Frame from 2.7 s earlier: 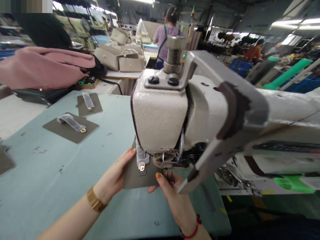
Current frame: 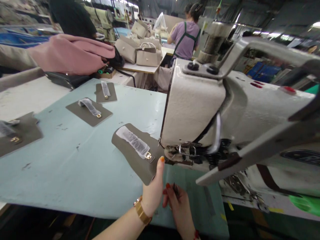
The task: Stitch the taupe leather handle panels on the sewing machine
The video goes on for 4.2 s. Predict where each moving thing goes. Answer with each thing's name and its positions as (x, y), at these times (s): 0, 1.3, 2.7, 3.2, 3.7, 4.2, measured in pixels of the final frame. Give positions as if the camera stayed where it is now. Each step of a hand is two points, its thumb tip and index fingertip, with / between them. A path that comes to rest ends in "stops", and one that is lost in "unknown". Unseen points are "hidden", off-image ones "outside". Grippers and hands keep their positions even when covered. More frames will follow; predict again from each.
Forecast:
taupe leather panel with plastic-wrapped handle: (138, 151) (131, 164) hidden (136, 153) (133, 153) (134, 151)
small dark thread snips: (175, 191) (175, 170) hidden (175, 168) (172, 182) (168, 195)
left hand: (161, 158)/(158, 153) (154, 175)/(160, 149) unknown
right hand: (167, 183)/(163, 194) (166, 164)/(168, 177) unknown

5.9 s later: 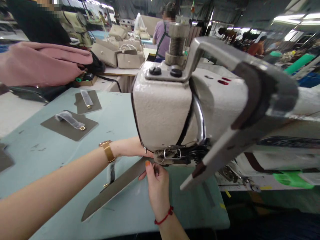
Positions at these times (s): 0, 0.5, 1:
taupe leather panel with plastic-wrapped handle: (119, 187) (124, 197) (150, 206)
small dark thread snips: (155, 169) (159, 170) (169, 170)
right hand: (150, 162)/(144, 179) (150, 164)/(150, 182) (159, 169)/(164, 182)

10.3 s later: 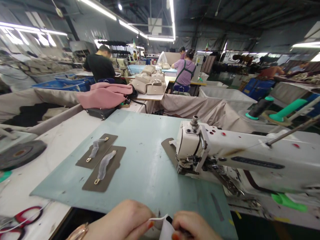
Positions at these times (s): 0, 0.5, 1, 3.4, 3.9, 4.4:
taupe leather panel with plastic-wrapped handle: (164, 228) (158, 230) (160, 212) hidden (154, 213) (146, 221)
left hand: (156, 223)/(153, 239) (141, 215)/(144, 226) (148, 190)/(156, 184) unknown
right hand: (173, 237)/outside (204, 235)/outside (185, 220)/(184, 227) unknown

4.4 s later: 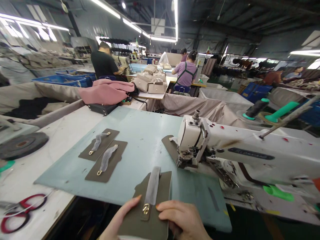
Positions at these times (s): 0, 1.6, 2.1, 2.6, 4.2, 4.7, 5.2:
taupe leather panel with plastic-wrapped handle: (170, 147) (170, 147) (170, 147) (170, 147) (170, 147) (155, 145) (140, 144)
taupe leather panel with plastic-wrapped handle: (150, 202) (166, 150) (168, 148) (165, 148) (159, 173) (161, 172) hidden
left hand: (146, 199)/(152, 208) (170, 150)/(170, 149) (171, 159)/(167, 161) (171, 156)/(165, 159) (181, 173)/(181, 186) unknown
right hand: (167, 222)/(158, 221) (180, 164)/(174, 170) unknown

